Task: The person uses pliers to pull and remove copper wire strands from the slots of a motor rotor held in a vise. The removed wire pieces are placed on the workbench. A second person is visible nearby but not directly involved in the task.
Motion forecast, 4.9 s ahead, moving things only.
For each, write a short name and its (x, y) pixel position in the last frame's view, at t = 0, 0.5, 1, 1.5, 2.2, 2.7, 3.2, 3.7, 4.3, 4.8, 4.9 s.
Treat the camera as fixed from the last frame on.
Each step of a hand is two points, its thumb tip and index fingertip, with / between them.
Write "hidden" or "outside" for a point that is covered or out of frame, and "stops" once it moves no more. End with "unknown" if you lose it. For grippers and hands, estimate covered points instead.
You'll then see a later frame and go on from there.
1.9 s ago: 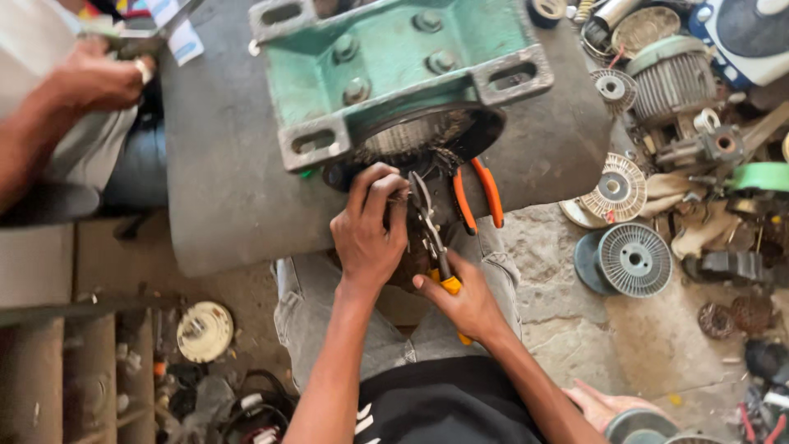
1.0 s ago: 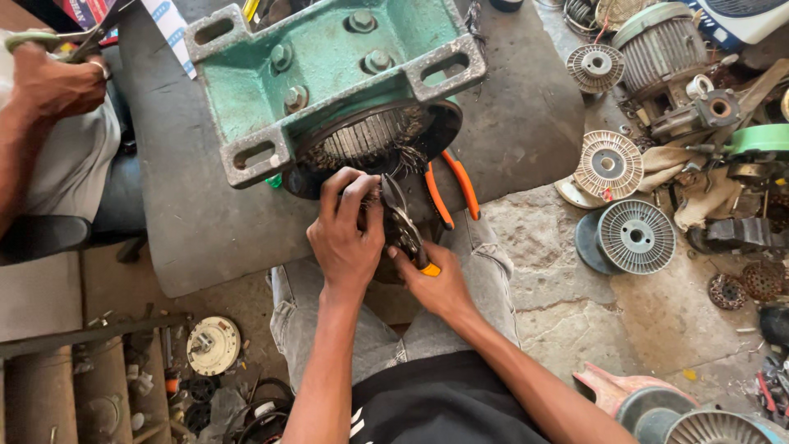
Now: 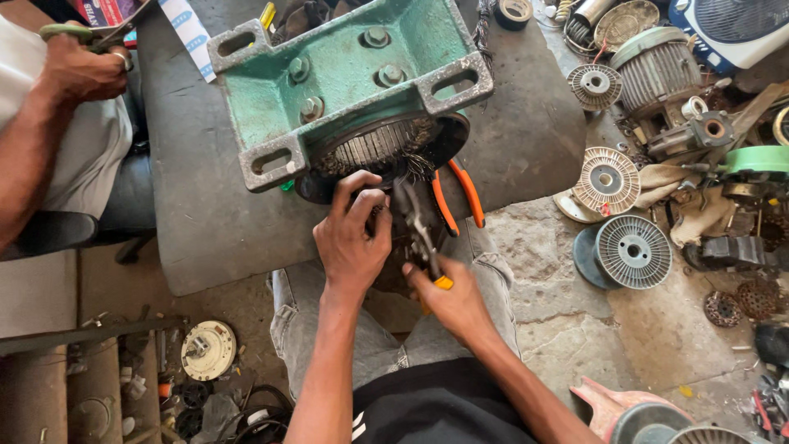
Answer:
yellow-handled metal snips: (425, 247) (468, 262) (440, 251) (439, 255) (443, 250) (426, 245) (427, 240) (437, 251) (440, 268) stops
left hand: (386, 204)/(381, 198) (380, 202)/(379, 196) (377, 203)/(375, 198) (378, 205)/(376, 198) (384, 203)/(376, 191) (382, 200)/(371, 190) (386, 204)/(376, 192) (396, 220)/(385, 208) (386, 206)/(375, 198) stops
right hand: (409, 268)/(416, 279) (445, 277)/(442, 275) (427, 272)/(444, 290) (428, 276)/(450, 289) (423, 275)/(453, 282) (409, 262)/(438, 275) (412, 252)/(419, 258) (425, 272)/(444, 282) (427, 286)/(427, 299) (433, 282)/(444, 300) (430, 282)/(445, 302)

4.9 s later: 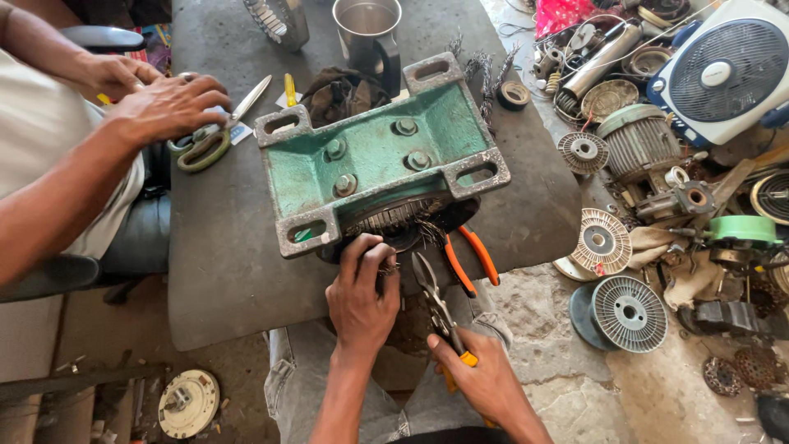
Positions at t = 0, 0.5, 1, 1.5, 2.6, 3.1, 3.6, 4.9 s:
yellow-handled metal snips: (443, 321) (434, 316) (427, 306) (436, 314) (448, 310) (504, 296) (447, 338) (444, 319)
left hand: (392, 260)/(385, 251) (390, 259)/(385, 250) (391, 261)/(383, 251) (395, 266)/(387, 250) (404, 263)/(391, 254) (409, 249)/(390, 259) (392, 258)/(383, 251) (387, 257)/(380, 242)
right hand: (432, 341)/(446, 362) (424, 331)/(440, 352) (419, 319)/(435, 332) (425, 329)/(438, 341) (438, 326)/(454, 342) (487, 304)/(471, 308) (438, 353)/(439, 365) (434, 334)/(445, 350)

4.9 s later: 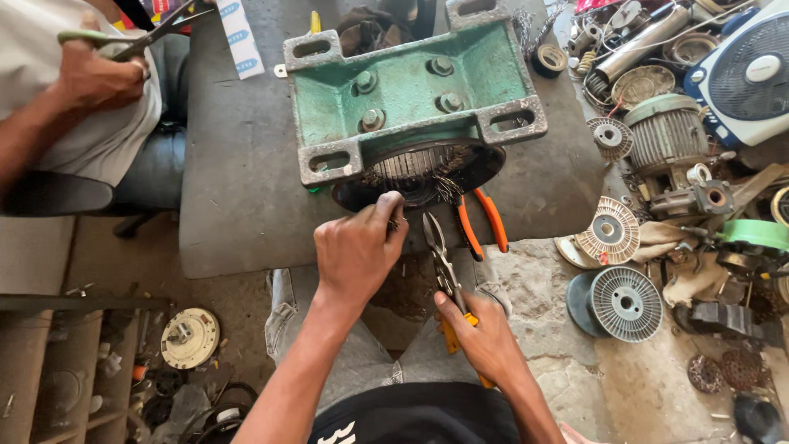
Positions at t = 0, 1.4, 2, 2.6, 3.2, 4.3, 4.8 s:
yellow-handled metal snips: (449, 284) (440, 284) (434, 265) (432, 288) (432, 269) (453, 263) (469, 304)
right hand: (438, 297)/(445, 314) (429, 294)/(437, 312) (425, 276)/(435, 293) (425, 300)/(440, 315) (424, 280)/(433, 298) (445, 273)/(446, 293) (459, 316)/(460, 332)

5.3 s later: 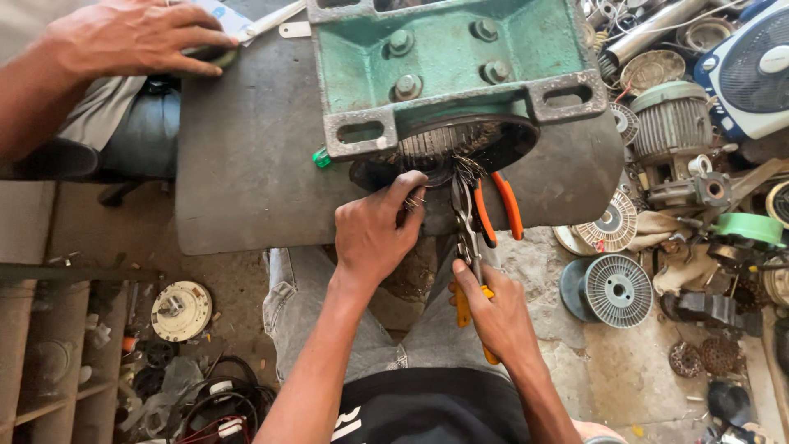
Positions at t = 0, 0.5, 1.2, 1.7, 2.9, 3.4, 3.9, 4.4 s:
yellow-handled metal snips: (469, 253) (468, 256) (450, 272) (465, 256) (454, 253) (446, 237) (439, 244) (437, 242)
right hand: (457, 264)/(457, 281) (446, 273)/(462, 288) (441, 288)/(463, 294) (456, 267)/(471, 286) (442, 263)/(460, 277) (430, 247)/(445, 264) (418, 262)/(435, 260) (422, 254)/(428, 251)

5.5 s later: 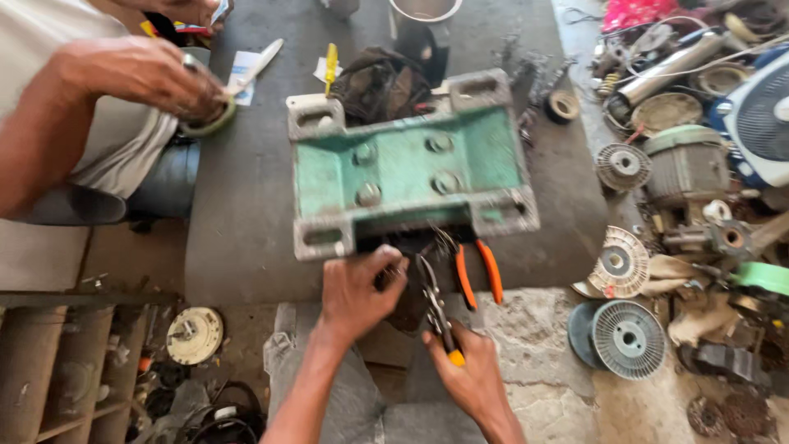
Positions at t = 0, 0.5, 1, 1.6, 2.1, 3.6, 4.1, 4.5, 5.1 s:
yellow-handled metal snips: (438, 321) (473, 349) (444, 332) (428, 299) (418, 299) (431, 323) (430, 321) (431, 316) (434, 310)
bunch of copper wire strands: (390, 274) (393, 284) (396, 260) (399, 259) (391, 261) (393, 263) stops
left hand: (403, 264)/(395, 260) (407, 267)/(399, 255) (410, 253)/(409, 241) (410, 251)/(408, 235) (403, 253)/(400, 238) (395, 255)/(399, 241) (401, 255)/(398, 243) (402, 257)/(400, 243) (407, 254)/(406, 239)
right hand: (428, 334)/(444, 343) (463, 381)/(459, 358) (434, 347)/(448, 351) (414, 306)/(425, 310) (406, 305)/(411, 309) (423, 339)/(435, 350) (420, 335)/(430, 352) (423, 330)/(434, 352) (424, 320)/(436, 333)

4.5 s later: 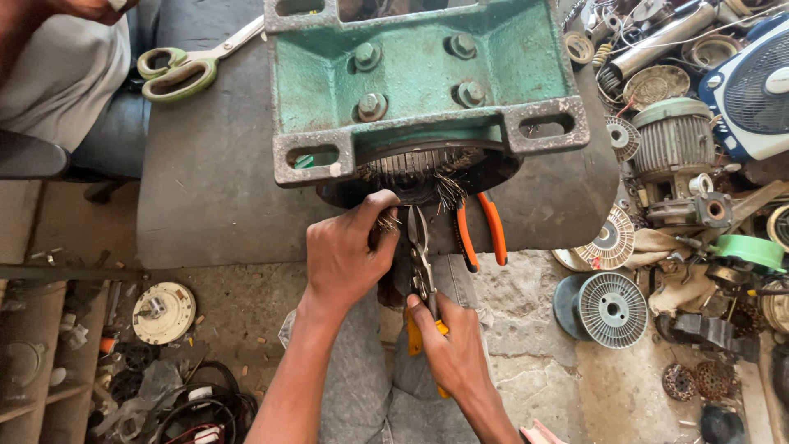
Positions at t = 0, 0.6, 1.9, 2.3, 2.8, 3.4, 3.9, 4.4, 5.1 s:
yellow-handled metal snips: (422, 282) (425, 276) (428, 273) (429, 273) (437, 302) (428, 277) (426, 271) (423, 269) (436, 284)
right hand: (413, 297)/(424, 321) (415, 286)/(427, 301) (413, 278)/(421, 272) (418, 288)/(426, 299) (421, 313)/(421, 317) (415, 288)/(426, 299) (414, 279)/(422, 292) (412, 275)/(422, 290) (423, 292)/(437, 305)

